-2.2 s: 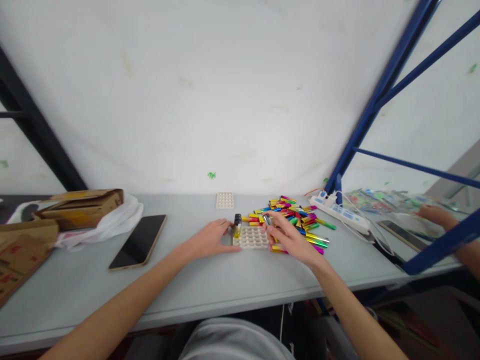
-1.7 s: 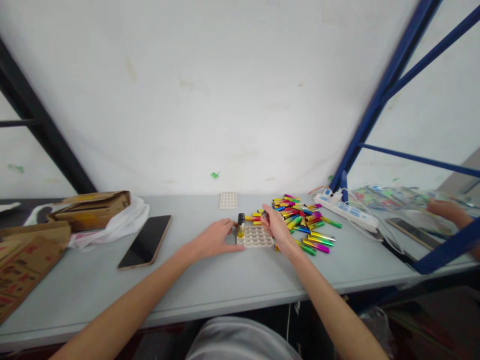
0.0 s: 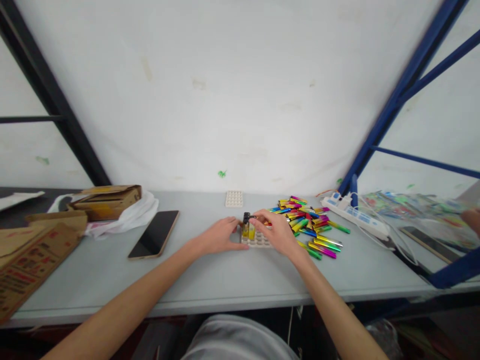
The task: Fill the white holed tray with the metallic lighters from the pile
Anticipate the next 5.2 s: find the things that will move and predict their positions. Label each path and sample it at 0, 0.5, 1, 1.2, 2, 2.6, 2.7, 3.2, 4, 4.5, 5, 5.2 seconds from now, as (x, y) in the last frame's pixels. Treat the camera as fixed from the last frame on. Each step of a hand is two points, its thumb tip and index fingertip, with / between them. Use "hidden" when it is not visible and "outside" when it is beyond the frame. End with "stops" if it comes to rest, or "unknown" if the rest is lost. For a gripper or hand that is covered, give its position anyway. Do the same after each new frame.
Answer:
silver and gold lighter: hidden hidden hidden hidden (279, 212) (273, 215) (274, 216) (275, 218) (256, 237) (247, 235) stops
right hand: (250, 220)/(250, 222) (246, 232)/(245, 230) (257, 225)/(262, 232) (283, 213)/(280, 215) (282, 199)/(280, 205) (266, 210)/(277, 223) (267, 212)/(277, 223) (265, 212)/(276, 225) (250, 229)/(258, 238) (248, 236)/(249, 238) (261, 232)/(263, 236) (297, 227)/(293, 228)

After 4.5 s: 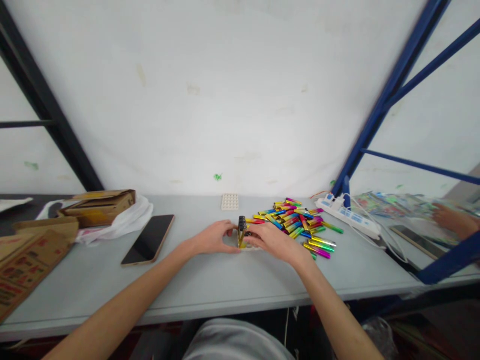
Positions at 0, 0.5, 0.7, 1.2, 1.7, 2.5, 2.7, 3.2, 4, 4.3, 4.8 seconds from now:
green and gold lighter: hidden hidden hidden hidden (275, 215) (265, 222) (263, 223) (258, 224) (250, 227) (248, 227) (245, 227)
right hand: (244, 238)/(245, 241) (257, 234)/(259, 238) (292, 229)/(289, 229) (292, 233)/(293, 233) (272, 207)/(283, 218) (262, 209)/(264, 228) unknown

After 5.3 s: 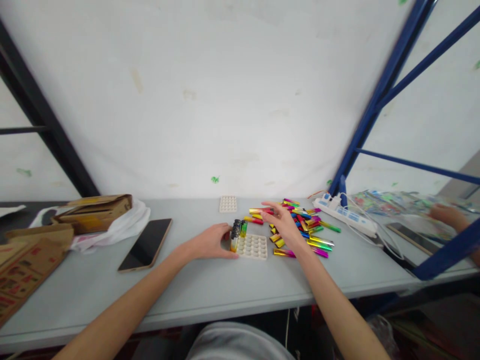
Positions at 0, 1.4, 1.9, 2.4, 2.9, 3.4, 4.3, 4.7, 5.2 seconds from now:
red and gold lighter: (261, 211) (263, 220) (259, 219) (244, 233) (239, 233) (234, 233) (245, 228) stops
red and gold lighter: (253, 221) (253, 221) (253, 221) (253, 221) (253, 221) (251, 218) (265, 216) (266, 223) (265, 223)
left hand: (239, 258)/(229, 243) (239, 258)/(230, 242) (240, 258)/(230, 243) (240, 258)/(231, 242) (234, 260)/(228, 240) (229, 260)/(225, 240) (243, 253)/(235, 240) stops
right hand: (261, 213)/(260, 207) (258, 215)/(265, 229) (253, 217)/(254, 226) (244, 230)/(248, 236) (253, 221)/(252, 228) (251, 217)/(252, 216) (258, 212)/(263, 223) (263, 209)/(267, 230) (262, 211)/(264, 230)

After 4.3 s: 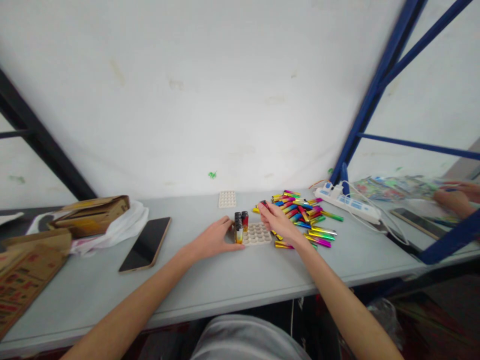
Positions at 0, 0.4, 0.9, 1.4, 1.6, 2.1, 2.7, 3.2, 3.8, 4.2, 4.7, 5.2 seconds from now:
red and gold lighter: (263, 209) (265, 216) (264, 216) (264, 215) (258, 215) (247, 227) stops
blue and gold lighter: hidden hidden hidden hidden hidden hidden hidden hidden (293, 218) (285, 206) (274, 203) (268, 211)
right hand: (257, 205)/(263, 216) (262, 202)/(267, 223) (262, 204)/(265, 223) (261, 203)/(262, 223) (258, 205)/(251, 213) (244, 221)/(246, 224) (243, 229)/(246, 228) (273, 213)/(274, 214) (295, 223)/(289, 219) (286, 209)/(281, 208) (266, 200)/(272, 211) (263, 199)/(268, 218)

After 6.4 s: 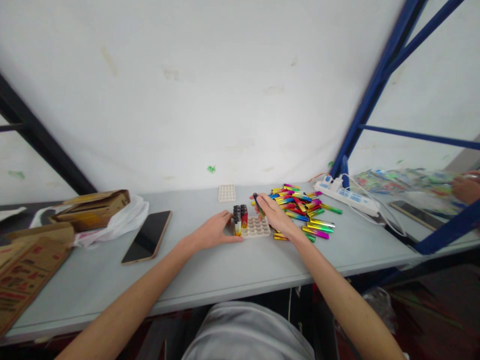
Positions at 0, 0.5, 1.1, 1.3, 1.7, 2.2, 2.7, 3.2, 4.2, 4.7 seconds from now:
blue and gold lighter: (258, 205) (244, 222) stops
magenta and gold lighter: (284, 237) (284, 237) (284, 237) (284, 237) (281, 227) (266, 210) (262, 205) (258, 204) (262, 205) (252, 223)
right hand: (256, 196)/(251, 203) (246, 219)/(253, 220) (265, 225)/(268, 227) (290, 236)/(289, 234) (287, 232)/(288, 228) (265, 208)/(266, 205) (256, 201)/(258, 203) (250, 204)/(261, 215) (251, 203)/(263, 213) (249, 220)/(259, 226)

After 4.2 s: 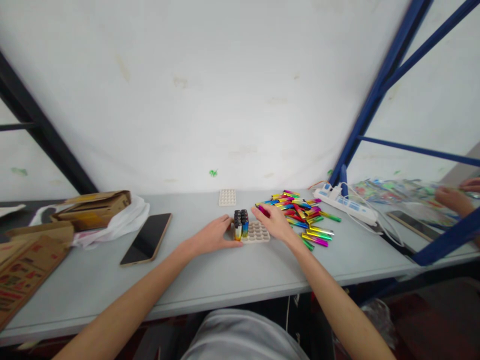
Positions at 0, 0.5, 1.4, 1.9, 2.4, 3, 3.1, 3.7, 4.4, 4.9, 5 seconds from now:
magenta and gold lighter: (263, 211) (253, 229) (243, 232) stops
silver and gold lighter: hidden hidden hidden (274, 212) (274, 203) (273, 203) (273, 204) (268, 212) (271, 211) (288, 203) (289, 205)
right hand: (252, 209)/(263, 219) (250, 225)/(260, 232) (252, 237)/(257, 240) (272, 211)/(274, 211) (267, 205)/(268, 206) (271, 201)/(266, 203) (271, 201)/(266, 200) (264, 207)/(268, 217) (270, 200)/(266, 214) (281, 195)/(282, 213) (281, 196)/(283, 213)

